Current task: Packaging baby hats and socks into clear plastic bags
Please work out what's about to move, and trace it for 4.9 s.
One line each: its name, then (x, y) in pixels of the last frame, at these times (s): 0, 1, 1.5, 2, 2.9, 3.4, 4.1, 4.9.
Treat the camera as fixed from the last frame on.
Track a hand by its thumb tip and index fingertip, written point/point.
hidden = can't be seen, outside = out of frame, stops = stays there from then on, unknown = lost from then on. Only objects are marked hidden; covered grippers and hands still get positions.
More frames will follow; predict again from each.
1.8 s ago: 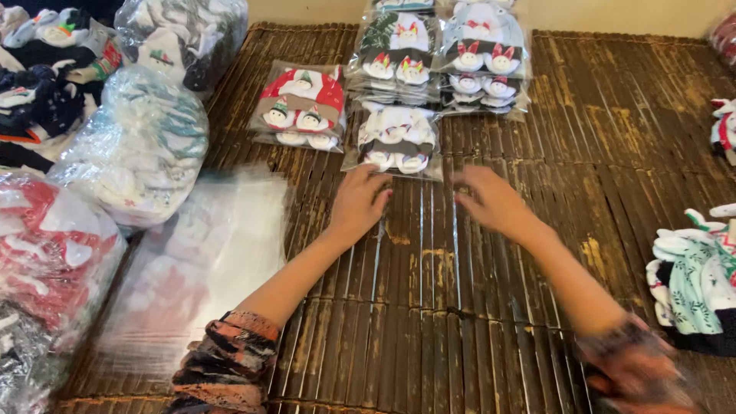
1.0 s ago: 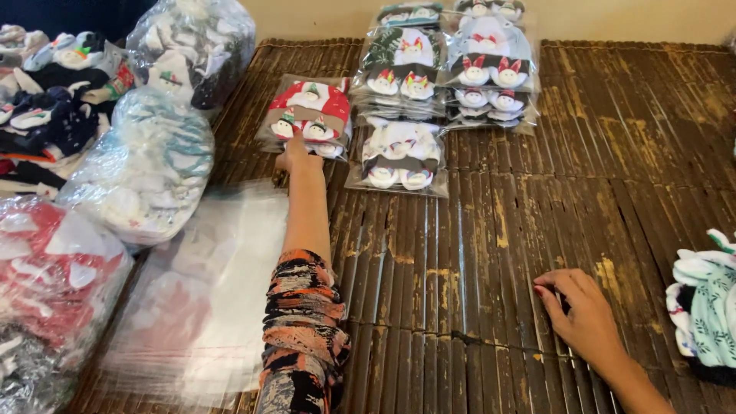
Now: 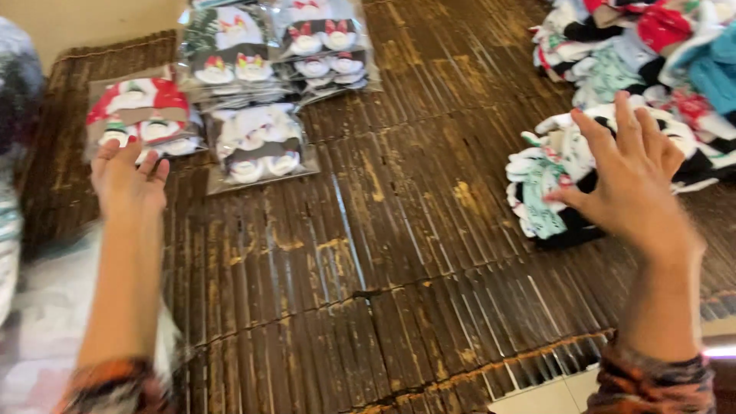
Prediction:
white baby hat with ears and black brim: (615, 136) (410, 232) (370, 237) (350, 241) (351, 248) (341, 241) (350, 243) (344, 242)
white baby sock with snowman face: hidden (379, 244) (350, 265) (339, 276) (371, 212) (368, 242) (346, 284) (347, 286)
white baby sock with snowman face: hidden (484, 245) (465, 243) (471, 247) stops
left hand: (134, 142)/(115, 141) (363, 196)/(389, 210) (348, 240)/(328, 207) (328, 266)/(328, 256) (358, 279)/(348, 263) (341, 254)/(340, 251) (332, 269)/(336, 260) (328, 285)/(330, 260)
right hand: (549, 197)/(580, 117) (380, 299)/(365, 246) (446, 228)/(454, 212) (386, 231)/(368, 223) (391, 206)/(387, 199) (371, 258)/(379, 252) (367, 290)/(349, 276) (353, 271)/(351, 263)

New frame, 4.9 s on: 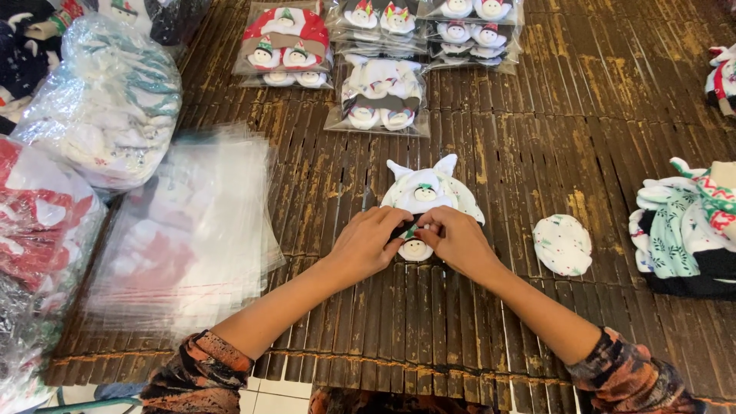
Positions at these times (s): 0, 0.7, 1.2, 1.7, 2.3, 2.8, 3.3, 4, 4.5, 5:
white baby sock with snowman face: (562, 245) (562, 245) (562, 245) (550, 243) (471, 219) (495, 203) (505, 209) (458, 234) (462, 238) (457, 241)
left hand: (397, 240)/(407, 217) (395, 245)/(397, 242) (413, 227)/(424, 205) (411, 226)/(426, 197) (459, 208)/(463, 204) (450, 190)/(460, 193) (432, 221)/(438, 218) (446, 210)/(442, 207) (446, 222)/(444, 217) (445, 235)/(449, 214)
right hand: (423, 236)/(422, 228) (435, 221)/(432, 212) (578, 215)/(568, 205) (559, 243)/(568, 235) (518, 235)/(510, 224) (503, 218)/(505, 202) (517, 205)/(515, 198) (449, 241)/(436, 228) (500, 235)/(482, 226) (462, 244)/(466, 226)

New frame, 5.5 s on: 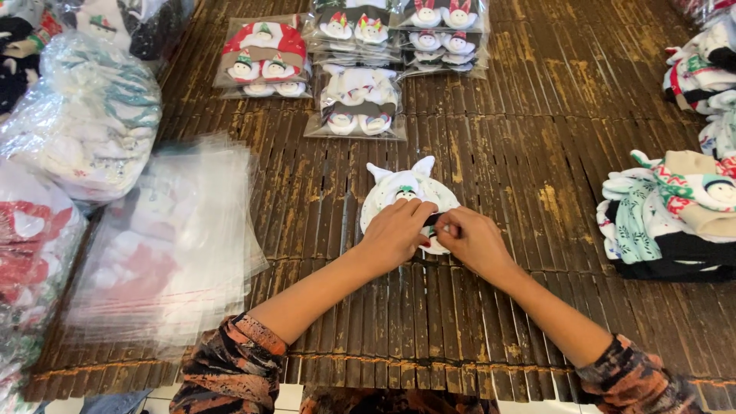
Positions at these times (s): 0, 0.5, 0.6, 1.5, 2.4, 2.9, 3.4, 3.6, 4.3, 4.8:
clear plastic bag: hidden hidden hidden hidden hidden hidden (177, 235) (177, 241) (324, 209) (361, 168)
left hand: (427, 240)/(430, 212) (415, 230)/(419, 232) (411, 232)/(417, 234) (379, 229)/(384, 224) (387, 236)/(379, 238) (385, 236)/(378, 238) (240, 208)/(225, 193) (206, 223)/(195, 213) (341, 146)/(327, 148) (374, 205)/(380, 203)
right hand: (441, 236)/(442, 228) (449, 223)/(452, 221) (444, 225)/(446, 221) (403, 238)/(404, 234) (454, 213)/(445, 210) (442, 230)/(444, 228) (469, 218)/(464, 209) (468, 221)/(465, 215) (356, 223)/(359, 204) (405, 179)/(402, 179)

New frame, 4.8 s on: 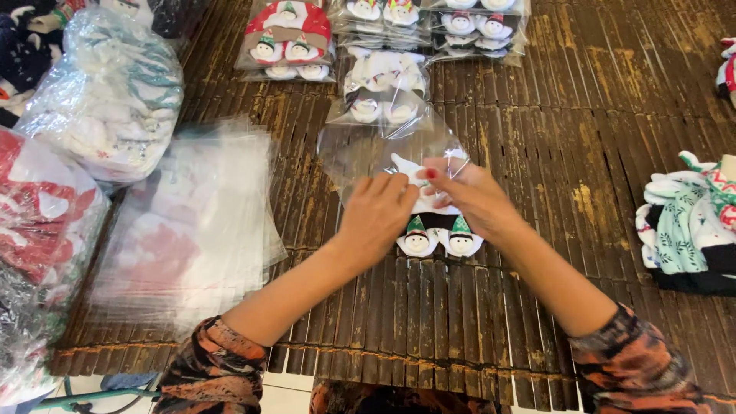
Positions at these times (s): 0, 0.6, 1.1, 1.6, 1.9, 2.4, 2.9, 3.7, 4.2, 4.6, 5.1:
white baby hat with ears and black brim: (435, 201) (433, 200) (469, 214) (464, 210) (465, 210) (482, 200) (550, 175) (475, 227) (458, 216) (452, 222) (452, 218)
white baby sock with snowman face: (417, 241) (417, 241) (489, 255) (491, 256) hidden hidden hidden (518, 263) (486, 263) (465, 267) (448, 273)
white baby sock with snowman face: (461, 243) (454, 241) (518, 227) (500, 232) hidden hidden hidden hidden hidden (490, 240) (486, 259)
clear plastic bag: (389, 155) (383, 150) (397, 155) (403, 163) (404, 162) (401, 157) (397, 175) (391, 170) (389, 180) (397, 186) (416, 168)
left hand: (399, 194)/(405, 192) (411, 184)/(401, 175) (415, 170)/(418, 168) (452, 214)/(452, 207) (456, 212)/(461, 199) (416, 187)/(438, 181) (438, 214)/(439, 218) (441, 187)/(450, 171) (453, 195)/(455, 174) (462, 216)/(482, 197) (473, 249)/(487, 208)
right hand: (433, 168)/(429, 167) (453, 212)/(471, 203) (497, 200)/(494, 176) (462, 246)/(484, 196) (453, 253)/(473, 202) (495, 235)/(491, 204) (587, 231)/(588, 186) (493, 241)/(485, 217) (470, 248)/(464, 214) (455, 246)/(458, 215) (482, 234)/(495, 195)

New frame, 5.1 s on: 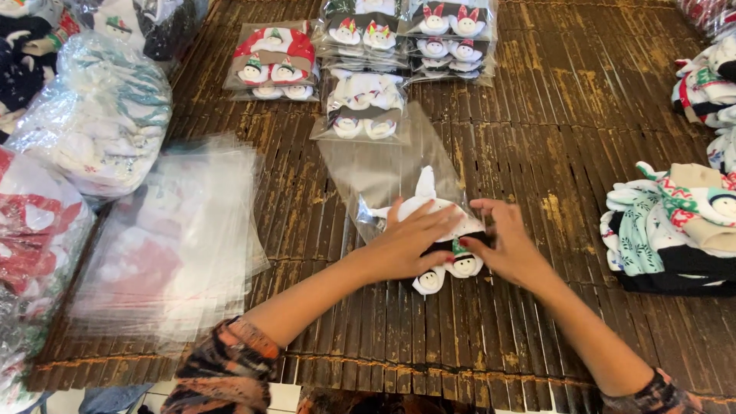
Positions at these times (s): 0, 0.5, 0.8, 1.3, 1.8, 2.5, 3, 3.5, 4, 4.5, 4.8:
white baby hat with ears and black brim: (430, 227) (430, 232) (429, 232) (427, 213) (424, 197) (417, 210) (418, 239) (418, 216) (420, 216) (416, 211) (422, 233)
white baby sock with snowman face: (428, 278) (418, 279) (419, 275) (410, 250) (409, 235) (403, 242) (407, 286) (419, 256) hidden hidden hidden
white baby sock with snowman face: (463, 265) (461, 274) (458, 272) (453, 248) (449, 230) (442, 243) (448, 279) (449, 248) stops
clear plastic bag: (393, 178) (417, 178) (417, 182) (415, 171) (406, 163) (403, 179) (404, 204) (403, 185) (405, 185) (397, 180) (401, 200)
left hand: (450, 254)/(462, 216) (407, 273)/(424, 246) (410, 287)/(417, 254) (408, 260)/(405, 214) (407, 252)/(399, 199) (392, 248)/(392, 219) (413, 300)/(416, 245) (424, 266)/(428, 230) (428, 250)/(441, 222) (434, 247)/(446, 223) (440, 267)/(460, 239)
right hand: (460, 241)/(471, 204) (492, 242)/(476, 235) (481, 273)/(469, 230) (473, 253)/(469, 195) (460, 242)/(471, 188) (466, 242)/(461, 205) (476, 273)/(460, 238) (484, 239)/(477, 217) (489, 231)/(480, 209) (426, 281)/(424, 253) (426, 300)/(441, 262)

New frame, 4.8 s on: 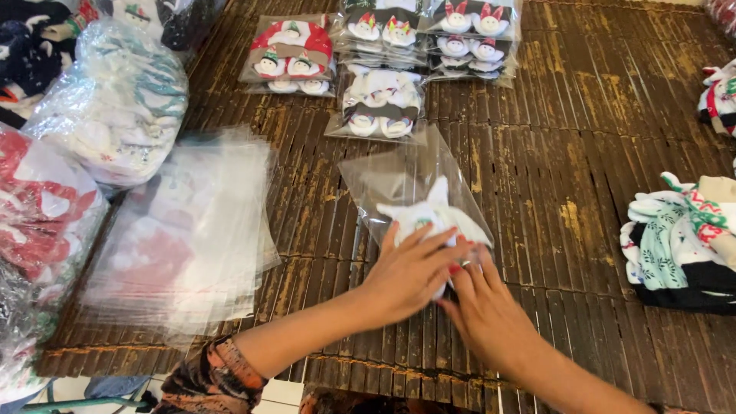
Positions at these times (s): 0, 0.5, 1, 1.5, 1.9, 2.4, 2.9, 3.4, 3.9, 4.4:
white baby hat with ears and black brim: (435, 233) (432, 221) (435, 239) (437, 223) (432, 216) (437, 225) (432, 204) (434, 208) (433, 205) (439, 194)
white baby sock with snowman face: hidden hidden (420, 283) (433, 249) (422, 254) (421, 265) (416, 240) (414, 243) (412, 239) (418, 217)
white baby sock with snowman face: (464, 252) (464, 262) (464, 273) (464, 268) (464, 264) (464, 260) (460, 238) (454, 245) (454, 241) (463, 216)
clear plastic bag: (414, 199) (415, 194) (424, 219) (426, 205) (424, 199) (440, 235) (435, 226) (436, 232) (435, 228) (442, 200)
left hand: (452, 268)/(474, 241) (448, 260)/(468, 237) (397, 228)/(383, 185) (369, 214)/(374, 218) (397, 215)/(394, 214) (410, 248)/(405, 236) (406, 246)/(389, 228) (397, 249)/(376, 212) (381, 259)/(367, 216) (377, 233)/(368, 191)
right hand: (436, 302)/(452, 263) (429, 282)/(425, 251) (430, 303)/(429, 255) (443, 253)/(439, 224) (449, 266)/(427, 231) (460, 275)/(428, 232) (418, 260)/(420, 211) (450, 349)/(443, 315) (494, 253)/(492, 260) (518, 227)/(509, 227)

